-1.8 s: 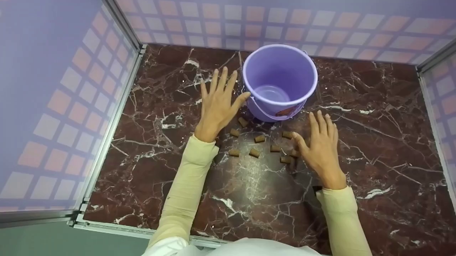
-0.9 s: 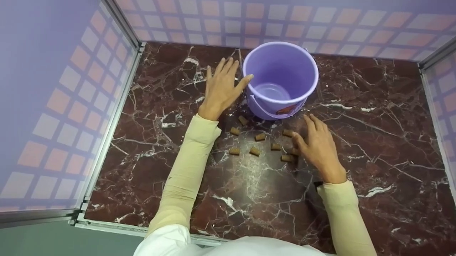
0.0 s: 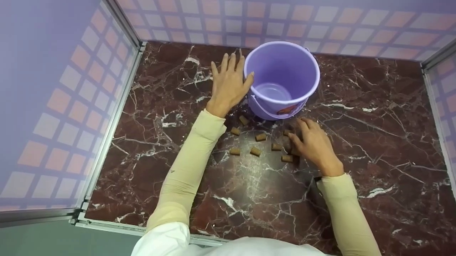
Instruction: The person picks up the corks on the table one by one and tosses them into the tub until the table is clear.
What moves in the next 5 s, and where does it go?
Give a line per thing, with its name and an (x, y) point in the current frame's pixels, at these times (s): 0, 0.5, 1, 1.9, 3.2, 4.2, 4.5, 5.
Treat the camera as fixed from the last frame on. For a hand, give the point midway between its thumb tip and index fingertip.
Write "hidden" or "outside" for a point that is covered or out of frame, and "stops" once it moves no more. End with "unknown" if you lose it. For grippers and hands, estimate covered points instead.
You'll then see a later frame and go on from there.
brown cork: (287, 132) (287, 132) (287, 132) (289, 131) (295, 122) (299, 115) (301, 111) (303, 104)
right hand: (291, 124) (289, 126) (287, 130) (288, 129) (295, 122) (299, 115) (301, 111) (302, 104)

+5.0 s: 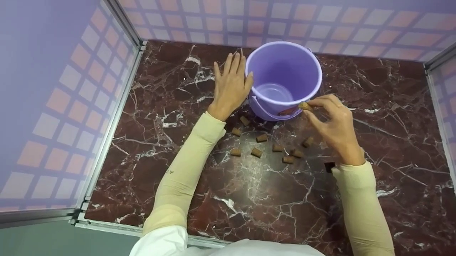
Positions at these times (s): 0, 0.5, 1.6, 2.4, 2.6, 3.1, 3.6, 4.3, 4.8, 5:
brown cork: (305, 106) (304, 99) (299, 91) (293, 86) (292, 85) (291, 84) (290, 84) (289, 85) (268, 86) (268, 86)
right hand: (304, 106) (303, 99) (298, 90) (291, 86) (290, 85) stops

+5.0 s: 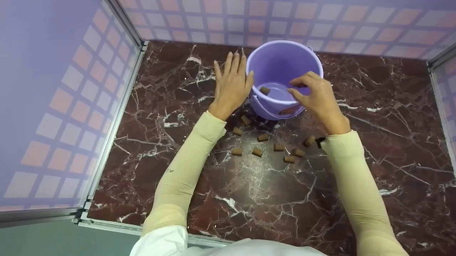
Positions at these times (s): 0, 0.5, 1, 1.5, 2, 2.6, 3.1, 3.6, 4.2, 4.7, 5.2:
right hand: (288, 86) (289, 83) (295, 82) (306, 86) (311, 100) (311, 112) (308, 125) (305, 133) (307, 137) stops

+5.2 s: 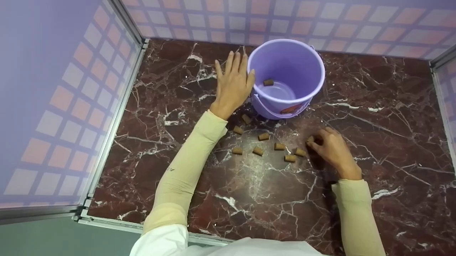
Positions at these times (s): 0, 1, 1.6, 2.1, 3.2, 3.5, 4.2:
brown cork: (311, 140) (313, 136) (314, 131) (318, 114) (319, 92) (318, 89) (315, 85)
right hand: (309, 137) (310, 132) (312, 128) (318, 112) (316, 90) (316, 87) (313, 83)

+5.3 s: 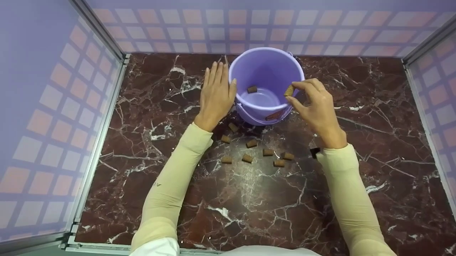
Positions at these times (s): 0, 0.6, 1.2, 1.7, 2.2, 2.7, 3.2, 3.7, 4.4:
brown cork: (289, 91) (287, 90) (285, 90) (285, 90) (279, 94) (274, 98) (269, 102) stops
right hand: (288, 89) (286, 88) (284, 88) (283, 88) (283, 88) (283, 88) (287, 89) (291, 95) (294, 109)

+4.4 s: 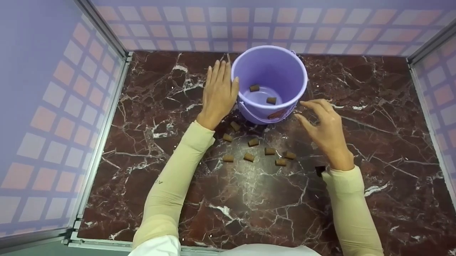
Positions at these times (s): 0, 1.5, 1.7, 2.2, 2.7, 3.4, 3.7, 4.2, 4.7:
brown cork: (290, 155) (290, 155) (290, 155) (290, 155) (290, 155) (288, 154) (288, 153) (288, 152) (289, 143)
right hand: (296, 107) (287, 138) (287, 141) (286, 147) (288, 152) (286, 152) (285, 152) (285, 150) (288, 141)

